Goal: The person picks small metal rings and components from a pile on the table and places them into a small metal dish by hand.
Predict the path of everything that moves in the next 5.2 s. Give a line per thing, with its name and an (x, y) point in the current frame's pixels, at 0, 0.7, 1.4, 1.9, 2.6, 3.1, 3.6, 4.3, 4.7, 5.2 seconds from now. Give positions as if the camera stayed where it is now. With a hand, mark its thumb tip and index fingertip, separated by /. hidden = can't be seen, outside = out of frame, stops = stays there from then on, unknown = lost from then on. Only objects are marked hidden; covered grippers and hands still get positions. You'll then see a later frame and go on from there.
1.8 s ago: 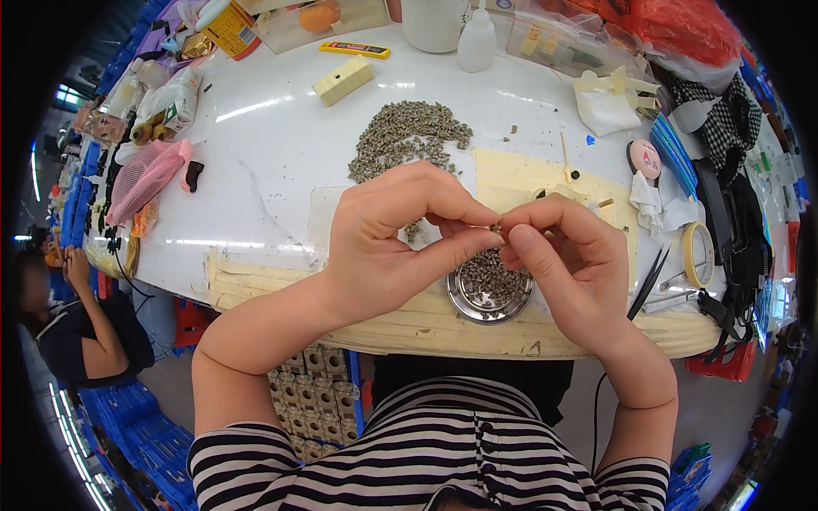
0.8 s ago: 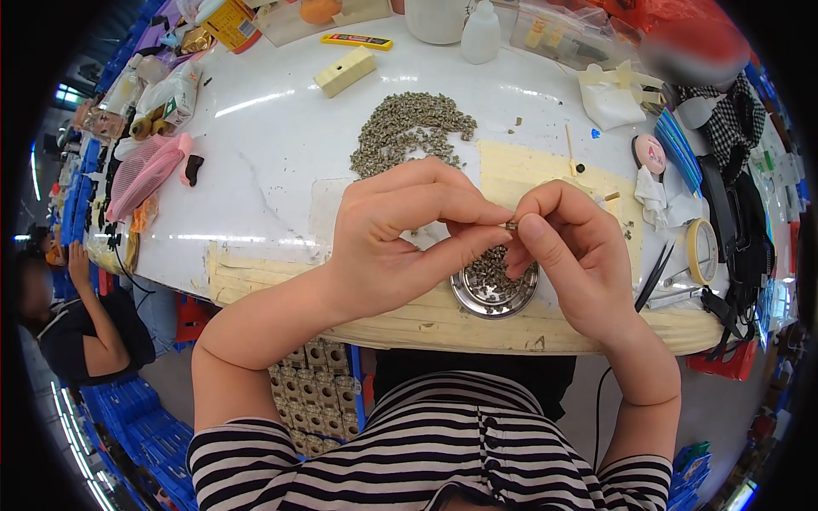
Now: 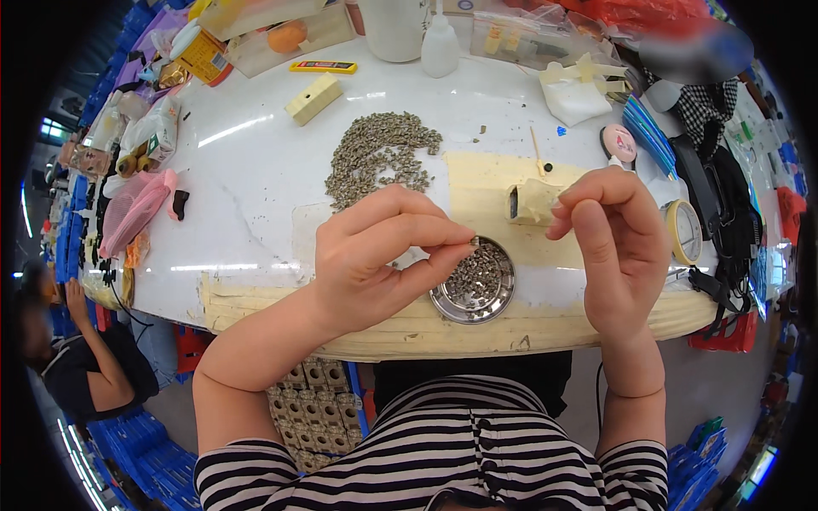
small metal component: (474, 241) (477, 249) (491, 259) (491, 259) (491, 259) (487, 257) (490, 264) (483, 262) (492, 280) (487, 270)
thin wooden applicator stick: (579, 205) (586, 215) (523, 263) (519, 265) (526, 264) (579, 196) stops
left hand: (454, 247)/(461, 233) (459, 255)/(470, 241) (473, 265)/(481, 249) unknown
right hand: (568, 208)/(562, 196) (593, 219)/(606, 211) (535, 267)/(541, 250) (542, 275)/(543, 251) (547, 267)/(554, 250) (598, 194)/(609, 188) (493, 266)/(490, 260) (491, 260)/(501, 261) (491, 277)/(488, 276) (488, 272)/(498, 271)

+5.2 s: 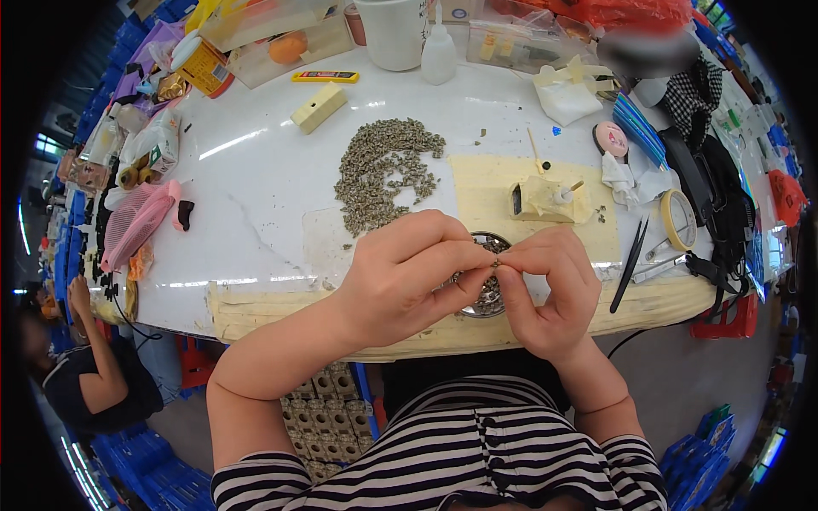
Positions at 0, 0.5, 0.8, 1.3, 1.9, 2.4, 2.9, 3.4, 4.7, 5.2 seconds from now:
small metal component: (496, 263) (505, 283) (501, 270) (497, 269) (504, 284) (494, 270) (495, 270) (500, 273) (487, 269) (495, 281)
left hand: (474, 267)/(487, 255) (481, 294)/(494, 276) (482, 276)/(493, 265) (481, 277)/(491, 266) (477, 296)/(488, 281) (473, 272)/(487, 261) (472, 273)/(486, 262) (476, 276)/(490, 266) (464, 270)/(476, 262) (472, 283)/(484, 272)
right hand: (497, 265)/(506, 263) (506, 280)/(495, 278) (504, 270)/(504, 268) (498, 268)/(504, 271) (510, 278)/(496, 278) (496, 275)/(502, 267) (500, 279)/(504, 272) (502, 279)/(504, 271) (491, 276)/(500, 271) (498, 279)/(491, 278)

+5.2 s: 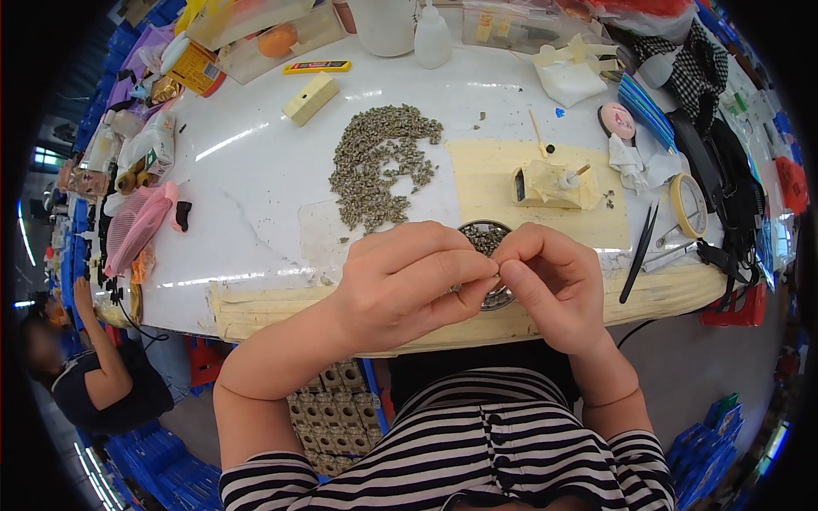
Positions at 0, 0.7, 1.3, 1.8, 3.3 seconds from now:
small metal component: (498, 272) (503, 263) (491, 252) (501, 263) (485, 235)
left hand: (475, 274)/(486, 264) (483, 269)/(491, 254) (467, 256)/(483, 244) (481, 270)/(490, 255) (470, 243)/(473, 233)
right hand: (502, 270)/(494, 269) (508, 265)/(501, 261) (497, 257)/(503, 254) (505, 262)/(494, 260) (514, 246)/(515, 237)

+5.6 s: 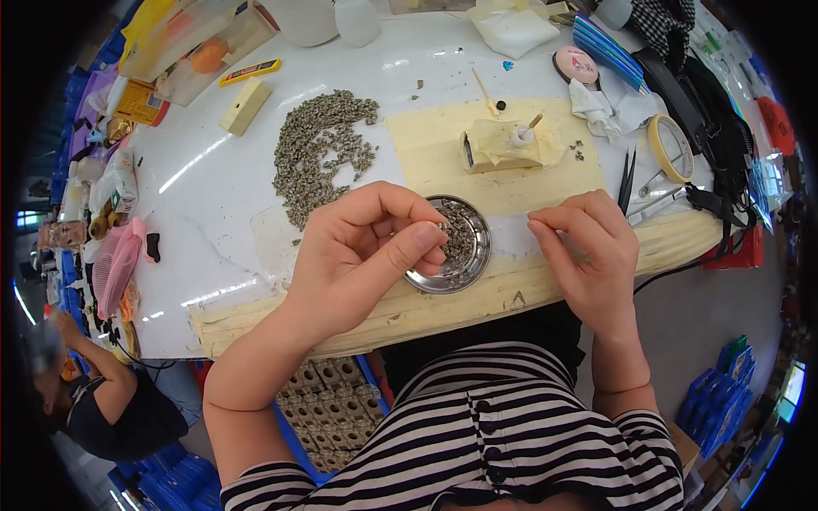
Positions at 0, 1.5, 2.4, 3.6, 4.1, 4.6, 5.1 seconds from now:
left hand: (430, 229)/(437, 224) (430, 223)/(435, 231) (432, 231)/(435, 235) (416, 239)/(428, 230) (428, 242)/(435, 233) (427, 241)/(428, 238) (432, 231)/(426, 240)
right hand: (538, 225)/(544, 216) (458, 224)/(458, 214) (458, 224)/(456, 218) (460, 229)/(461, 217) (462, 230)/(467, 221) (458, 232)/(454, 217) (455, 229)/(451, 218)

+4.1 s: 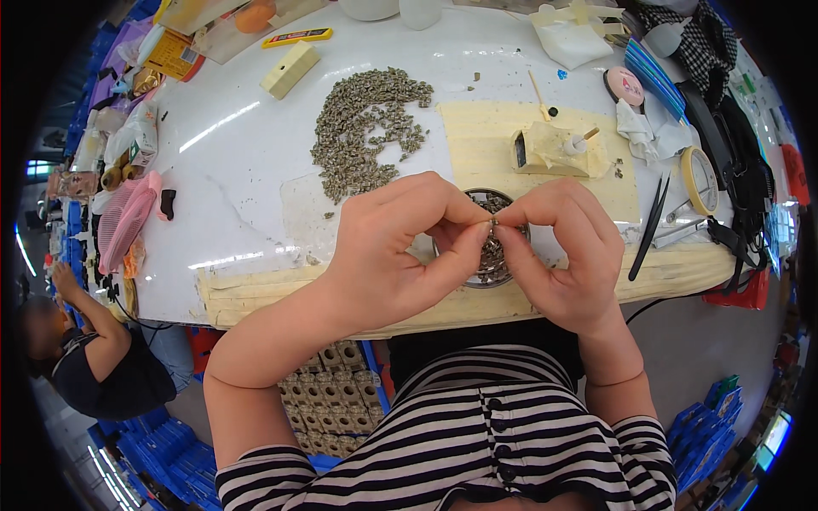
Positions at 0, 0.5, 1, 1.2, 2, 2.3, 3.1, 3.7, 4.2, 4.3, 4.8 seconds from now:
small metal component: (493, 222) (488, 223) (481, 214) (486, 219) (489, 190) hidden hidden hidden hidden hidden (565, 226)
left hand: (469, 234)/(479, 226) (469, 233)/(471, 230) (476, 223)/(468, 231) (477, 223)/(471, 232) (470, 185)/(474, 196) (459, 184)/(462, 195) (439, 182)/(433, 196) (440, 179)/(435, 192) (449, 190)/(445, 204) (464, 210)/(460, 216) (534, 243)/(538, 238)
right hand: (504, 227)/(513, 219) (499, 228)/(503, 213) (497, 225)/(499, 213) (500, 225)/(503, 217) (500, 199)/(496, 190) (545, 222)/(538, 207) (501, 255)/(500, 237) (494, 260)/(491, 242) (560, 334)/(556, 324) (569, 290)/(567, 281) (572, 236)/(568, 216)

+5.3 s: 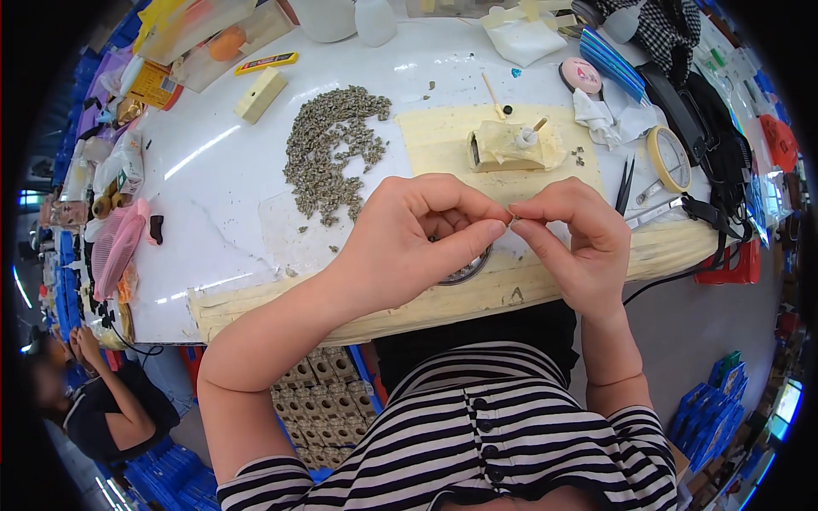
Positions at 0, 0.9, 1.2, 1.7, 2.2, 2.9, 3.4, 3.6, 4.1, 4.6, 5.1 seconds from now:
small metal component: (510, 217) (492, 204) (491, 205) (488, 205) (489, 206) (484, 212) (489, 214) (490, 216) (492, 209) (494, 213) (487, 212)
left hand: (490, 232)/(495, 223) (477, 218)/(481, 215) (476, 219)/(475, 219) (472, 222)/(470, 221) (473, 219)/(469, 221) (478, 229)/(464, 233) (475, 233)/(468, 231) (478, 232)/(476, 234) (471, 222)/(473, 220) (481, 227)/(481, 222) (480, 228)/(474, 230)
right hand: (518, 227)/(517, 208) (500, 217)/(497, 195) (499, 217)/(497, 197) (497, 219)/(501, 203) (498, 220)/(502, 204) (498, 226)/(500, 214) (498, 228)/(506, 216) (498, 229)/(508, 221) (498, 222)/(504, 206) (503, 226)/(504, 208) (499, 221)/(501, 208)

